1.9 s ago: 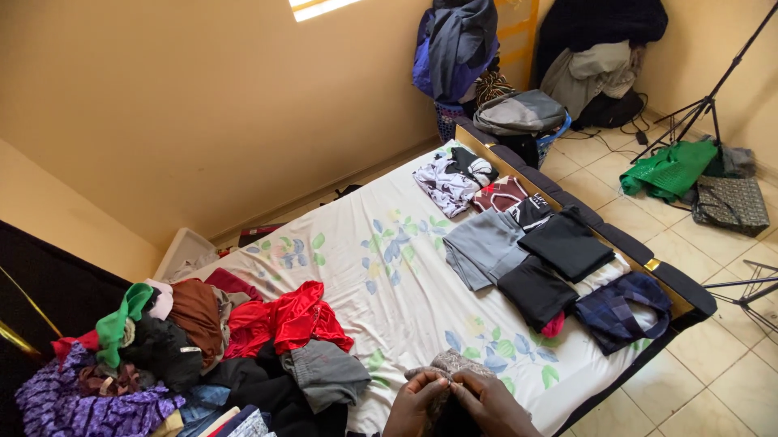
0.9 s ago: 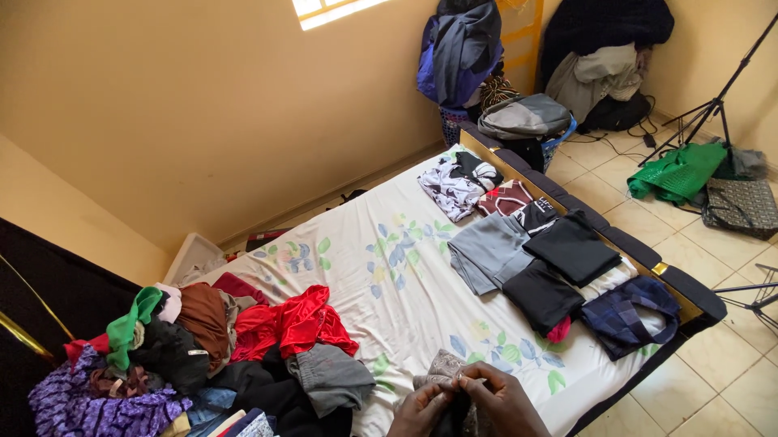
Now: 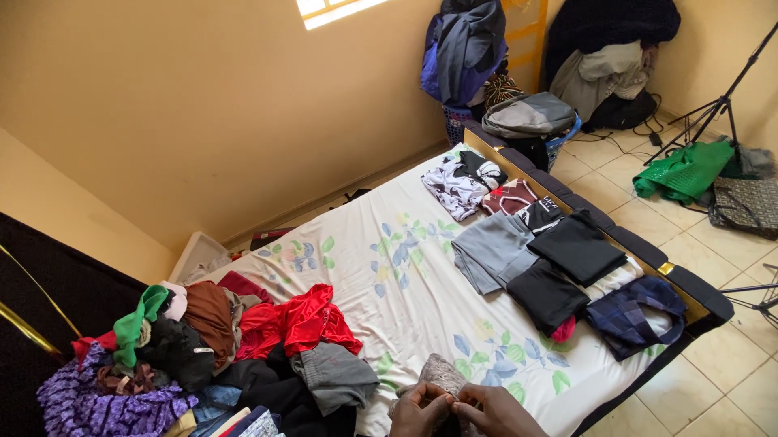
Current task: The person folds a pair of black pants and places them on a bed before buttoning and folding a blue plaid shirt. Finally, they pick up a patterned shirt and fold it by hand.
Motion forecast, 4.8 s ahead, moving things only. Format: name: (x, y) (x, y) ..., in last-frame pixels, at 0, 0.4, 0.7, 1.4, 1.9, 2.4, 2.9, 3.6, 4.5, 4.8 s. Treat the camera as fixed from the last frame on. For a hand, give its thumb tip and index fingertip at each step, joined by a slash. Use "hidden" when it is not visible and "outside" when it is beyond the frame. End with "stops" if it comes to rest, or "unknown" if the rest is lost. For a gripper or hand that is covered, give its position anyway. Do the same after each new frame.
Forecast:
gray patterned shirt with dark lining: (442, 395) (446, 407) (445, 397) (439, 396) (460, 399) (455, 391) (452, 390) (454, 397) stops
left hand: (448, 398)/(446, 398) (438, 390)/(440, 389) (431, 388)/(433, 386) (427, 389)/(429, 392) (451, 411)/(453, 408) (450, 399)/(449, 399) (445, 391)/(445, 392) (445, 384)/(446, 386) (454, 403)/(454, 388) (438, 413)/(437, 410)
right hand: (455, 408)/(463, 407) (453, 403)/(454, 400) (448, 401)/(448, 404) (453, 405)/(455, 415) (471, 379)/(463, 382) (460, 385)/(469, 390) (459, 405)/(462, 399) (461, 395)/(456, 387) (465, 393)/(462, 392) (471, 380)/(468, 382)

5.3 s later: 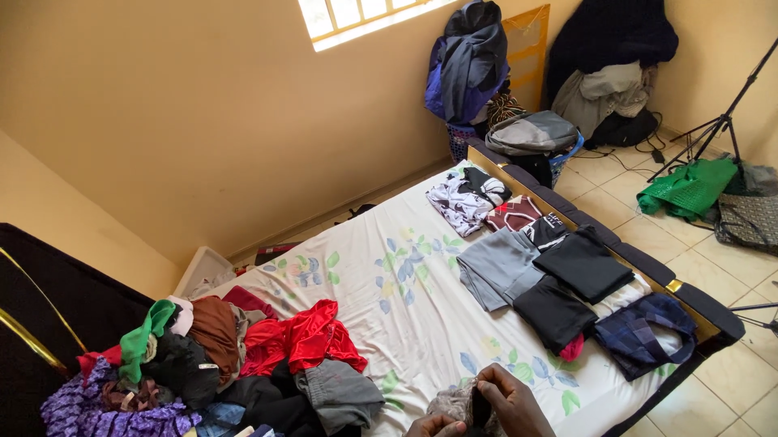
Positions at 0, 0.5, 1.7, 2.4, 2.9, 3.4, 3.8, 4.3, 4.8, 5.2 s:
gray patterned shirt with dark lining: (464, 410) (462, 420) (469, 420) (470, 404) (446, 406) (437, 410) (448, 415) (477, 418) (463, 404) (465, 415)
left hand: (459, 424)/(455, 429) (447, 410)/(449, 412) (461, 400)/(461, 401) (461, 399)/(461, 397) (410, 386)/(409, 384) (395, 391)/(395, 376) (417, 403)/(418, 394) unknown
right hand: (482, 384)/(481, 388) (465, 396)/(466, 401) (469, 405)/(475, 409) (472, 401)/(472, 395) (479, 386)/(476, 390) (486, 395)/(484, 369) (489, 378)/(490, 376) (467, 379)/(467, 377) (459, 410)/(463, 386) (470, 399)/(466, 394)

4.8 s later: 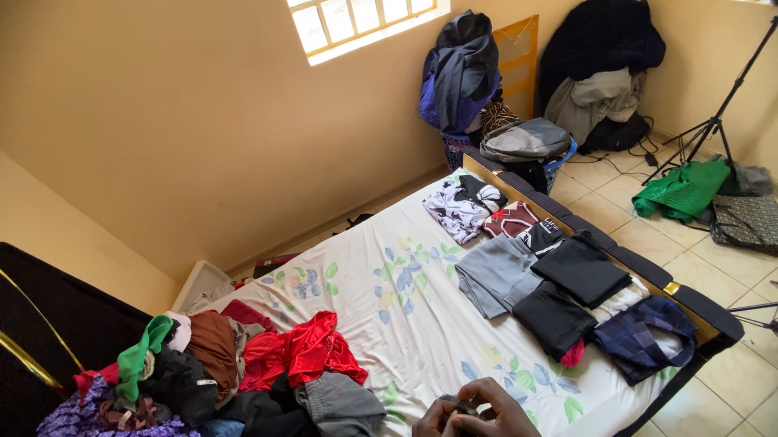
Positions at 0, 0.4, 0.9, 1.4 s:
left hand: (457, 411)/(458, 412) (463, 411)/(463, 411) (446, 404)/(443, 405) (449, 405)/(444, 403)
right hand: (459, 417)/(462, 392) (470, 406)/(466, 400) (475, 402)/(469, 394) (476, 396)/(467, 387)

